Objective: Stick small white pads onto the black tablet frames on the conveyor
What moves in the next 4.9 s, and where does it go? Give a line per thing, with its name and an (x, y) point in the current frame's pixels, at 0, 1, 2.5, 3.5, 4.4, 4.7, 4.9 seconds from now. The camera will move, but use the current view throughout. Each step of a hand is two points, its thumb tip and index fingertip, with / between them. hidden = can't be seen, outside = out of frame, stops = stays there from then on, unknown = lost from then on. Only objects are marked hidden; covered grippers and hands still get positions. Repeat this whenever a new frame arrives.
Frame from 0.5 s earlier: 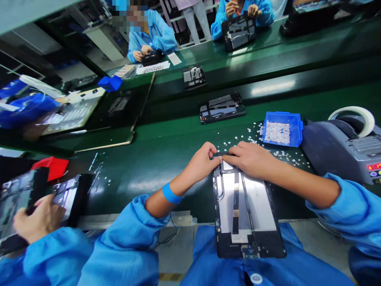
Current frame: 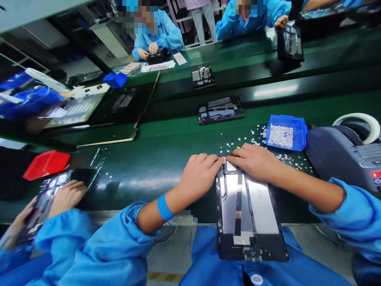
left hand: (217, 168)/(222, 161) (223, 158)/(220, 161) (221, 158)/(221, 163) (223, 158)/(221, 163) (225, 156)/(222, 162) stops

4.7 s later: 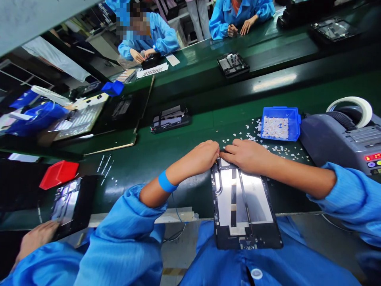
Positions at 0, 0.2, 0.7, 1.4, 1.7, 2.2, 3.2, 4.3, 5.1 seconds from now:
left hand: (218, 152)/(215, 159) (218, 152)/(215, 159) (216, 153)/(216, 157) (216, 155)/(216, 153) (214, 155)/(216, 152) (213, 159)/(215, 158) (221, 177)/(221, 166) (218, 180)/(220, 165) (220, 181)/(219, 161)
right hand: (230, 159)/(224, 157) (231, 158)/(224, 157) (231, 158)/(225, 157) (231, 158)/(224, 156) (232, 158)/(223, 156) (232, 156)/(224, 156) (222, 148)/(223, 153) (219, 150)/(223, 154) (220, 151)/(221, 156)

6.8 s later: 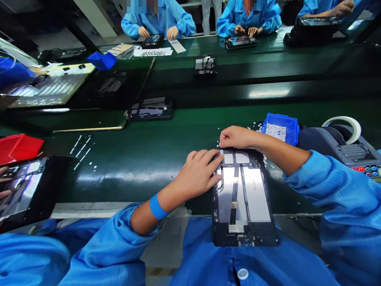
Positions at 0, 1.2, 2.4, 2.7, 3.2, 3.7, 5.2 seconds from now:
black tablet frame with silver panels: (243, 197) (242, 197) (131, 170) stops
left hand: (219, 175)/(222, 159) (219, 177)/(223, 158) (118, 162)/(114, 153) (204, 162)/(209, 155) (213, 159)/(218, 159) (215, 164)/(218, 162) (214, 166)/(215, 167)
right hand: (222, 145)/(223, 146) (242, 145)/(240, 147) (259, 181)/(253, 168) (248, 173)/(241, 163) (220, 160)/(214, 161) (220, 159)/(219, 160) (222, 162)/(222, 167)

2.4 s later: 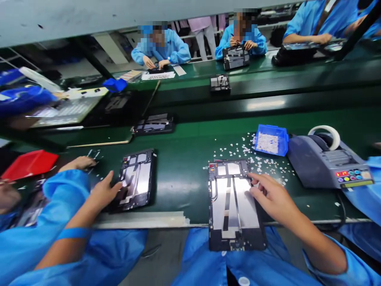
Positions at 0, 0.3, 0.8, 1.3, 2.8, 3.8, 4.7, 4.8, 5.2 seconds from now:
black tablet frame with silver panels: (235, 205) (235, 205) (235, 207) (235, 206) (235, 206) (234, 204) (235, 204) (234, 205) (232, 195)
left hand: (126, 173)/(122, 165) (202, 171)/(207, 164) (210, 168)/(215, 168) (212, 173)/(215, 171) (211, 175)/(212, 175) (206, 174)/(211, 169) (207, 174)/(214, 169) (206, 175)/(214, 169) (202, 178)/(212, 169)
right hand: (253, 188)/(247, 176) (242, 180)/(236, 172) (216, 169)/(211, 171) (217, 168)/(215, 169) (218, 171)/(219, 176) (219, 163)/(222, 171) (220, 163)/(222, 169) (223, 163)/(224, 168) (233, 169)/(230, 172)

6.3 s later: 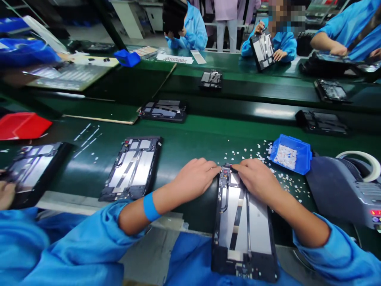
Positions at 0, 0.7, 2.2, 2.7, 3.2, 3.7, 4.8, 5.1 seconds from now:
small strip of tape: hidden hidden outside (374, 232) (268, 198) (247, 187) hidden hidden
left hand: (214, 176)/(220, 172) (218, 176)/(225, 172) (231, 165)/(223, 165) (230, 166)/(224, 162) (269, 195)/(264, 195) (246, 175)/(243, 178) (233, 169)/(232, 171) (219, 171)/(219, 166)
right hand: (241, 170)/(234, 167) (238, 177)/(227, 174) outside/(377, 237) (378, 234)/(372, 241) (275, 195)/(268, 196) (251, 192)/(249, 188) (284, 176)/(281, 180) (258, 178)/(253, 178)

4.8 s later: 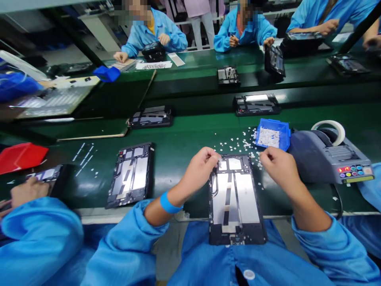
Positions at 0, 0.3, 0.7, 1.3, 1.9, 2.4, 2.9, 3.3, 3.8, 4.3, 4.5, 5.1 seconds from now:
left hand: (215, 157)/(214, 159) (204, 162)/(204, 158) (208, 162)/(210, 165) (214, 159)/(216, 163) (214, 158)/(216, 162) (215, 159)/(216, 157) (210, 169)/(215, 163) (210, 172)/(217, 166) (210, 170)/(216, 168) (215, 159)/(215, 160) stops
right hand: (264, 156)/(262, 159) (241, 161)/(237, 163) (225, 162)/(219, 161) stops

